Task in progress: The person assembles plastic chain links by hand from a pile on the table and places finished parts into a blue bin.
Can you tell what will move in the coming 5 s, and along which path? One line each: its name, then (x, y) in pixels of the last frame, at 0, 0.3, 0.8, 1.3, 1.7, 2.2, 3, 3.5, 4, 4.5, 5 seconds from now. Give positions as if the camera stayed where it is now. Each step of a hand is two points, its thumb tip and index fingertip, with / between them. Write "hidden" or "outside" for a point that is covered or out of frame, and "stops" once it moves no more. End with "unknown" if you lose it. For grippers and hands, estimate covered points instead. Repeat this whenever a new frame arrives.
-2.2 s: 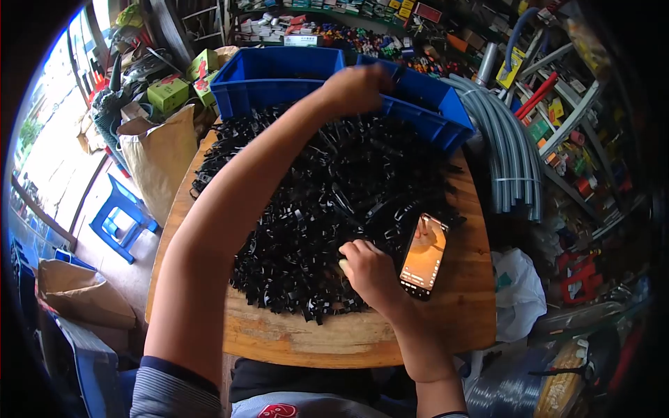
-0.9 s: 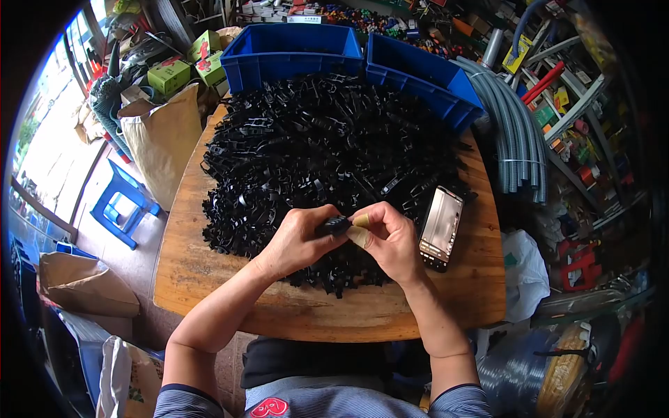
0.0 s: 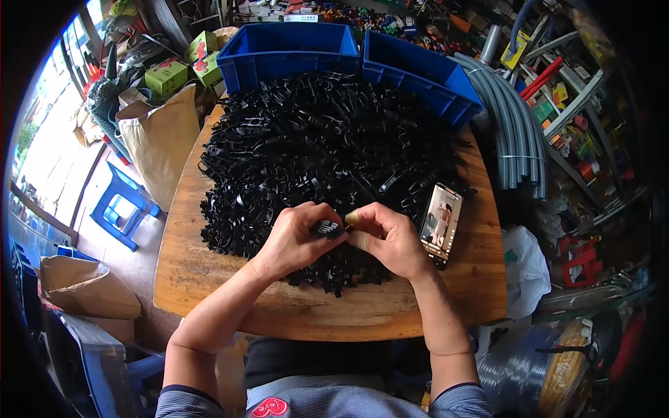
black plastic chain link: (328, 227) (331, 226) (331, 223) (330, 232) (330, 240) (325, 249) hidden hidden hidden hidden hidden
black plastic chain link: hidden hidden hidden hidden hidden hidden hidden (336, 185) (338, 222) (336, 232) (334, 224)
left hand: (339, 235)/(335, 227) (340, 234)/(317, 231) (340, 233)/(316, 230) (335, 240)/(313, 235) (330, 248)/(315, 241) (331, 263)/(313, 252) (408, 102)/(393, 85) (339, 195)/(338, 174) (348, 229)/(319, 231) (334, 241)/(318, 235) (329, 234)/(313, 229)
right hand: (348, 236)/(349, 224) (366, 219)/(365, 209) (353, 231)/(359, 223) (352, 241)/(347, 220) (345, 252)/(342, 230) (346, 258)/(334, 233) (342, 237)/(340, 222) (363, 215)/(361, 205) (353, 222)/(355, 206) (342, 241)/(343, 223) (347, 232)/(348, 214)

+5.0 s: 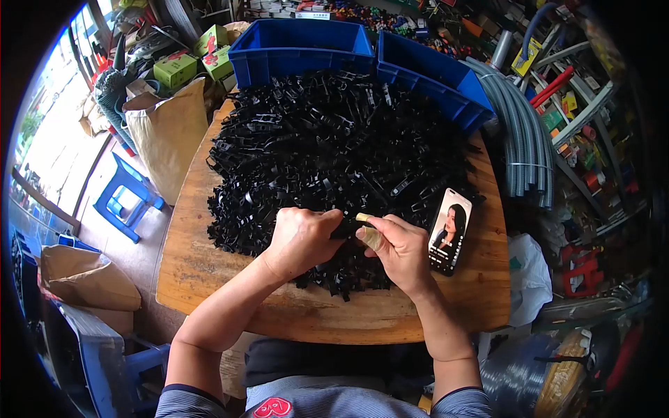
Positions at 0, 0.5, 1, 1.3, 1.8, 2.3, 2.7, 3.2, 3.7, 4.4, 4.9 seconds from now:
black plastic chain link: (346, 227) (340, 230) (359, 172) (442, 61) hidden hidden hidden hidden hidden hidden hidden
black plastic chain link: hidden hidden hidden hidden hidden (355, 208) (356, 221) (352, 225) (352, 236) (370, 162) hidden
left hand: (340, 237)/(324, 231) (339, 243)/(328, 231) (335, 200)/(350, 186) (443, 47)/(417, 24) (348, 151)/(358, 138) (345, 218)/(336, 202) (359, 234)/(349, 218) (355, 232)/(345, 217) (346, 245)/(341, 230) (380, 176)/(374, 166) (330, 138)/(348, 134)
right hand: (359, 236)/(361, 217) (347, 249)/(351, 211) (381, 219)/(380, 204) (371, 227)/(368, 213) (377, 230)/(373, 217) (368, 224)/(370, 211) (379, 222)/(376, 206) (375, 225)/(373, 210) (361, 245)/(363, 225) (358, 250)/(365, 227) (355, 252)/(355, 246)

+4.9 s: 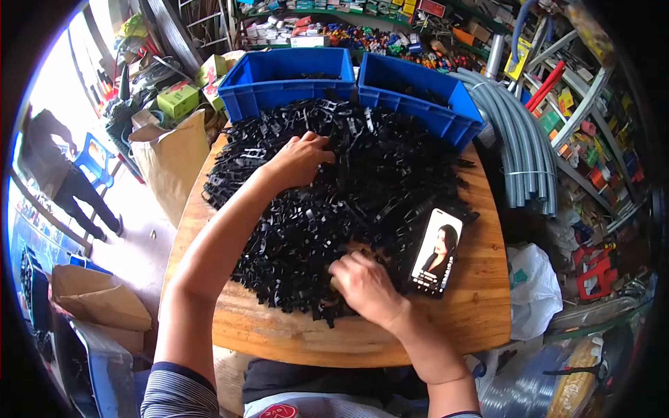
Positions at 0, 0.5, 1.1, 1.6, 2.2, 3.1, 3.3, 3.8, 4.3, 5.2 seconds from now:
black plastic chain link: hidden hidden (300, 159) (330, 249) (322, 260) (321, 275) (318, 264) hidden hidden hidden
left hand: (312, 169)/(329, 164) (294, 175)/(284, 174) (295, 169)/(288, 153) (329, 263)/(326, 246) (319, 266)/(310, 254) (306, 277)/(305, 267) (319, 279)/(311, 259) (403, 64)/(391, 60) (306, 191)/(310, 173) (308, 243)/(319, 218)
right hand: (336, 279)/(335, 273) (337, 261)/(336, 254) (343, 256)/(340, 250) (345, 257)/(349, 245) (333, 273)/(332, 250) (336, 279)/(329, 264) (338, 272)/(337, 251) (324, 284)/(320, 275) (328, 280)/(329, 271) (339, 245)/(333, 237)

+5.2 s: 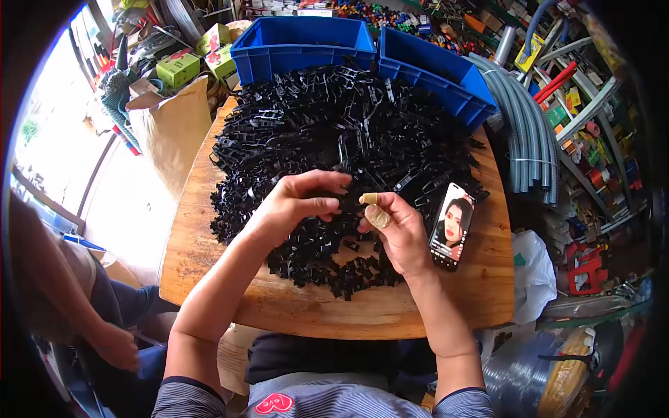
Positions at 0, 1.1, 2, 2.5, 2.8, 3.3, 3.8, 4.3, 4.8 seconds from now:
black plastic chain link: (332, 195) (350, 215) (352, 217) (349, 215) (348, 213) (349, 218) (346, 222) (346, 227) (342, 243)
left hand: (338, 206)/(348, 181) (356, 234)/(356, 224) (352, 229)/(334, 219) (350, 225)/(331, 216) (347, 222)/(330, 214) (348, 226)/(331, 220) (335, 230)/(328, 220) (336, 233)/(331, 224) (337, 245)/(329, 235)
right hand: (369, 209)/(362, 201) (366, 222)/(365, 207) (370, 220)/(376, 212) (368, 222)/(376, 217) (366, 221)/(375, 213) (368, 225)/(375, 217) (360, 235)/(358, 210) (354, 241)/(356, 211) (360, 251)/(354, 229)

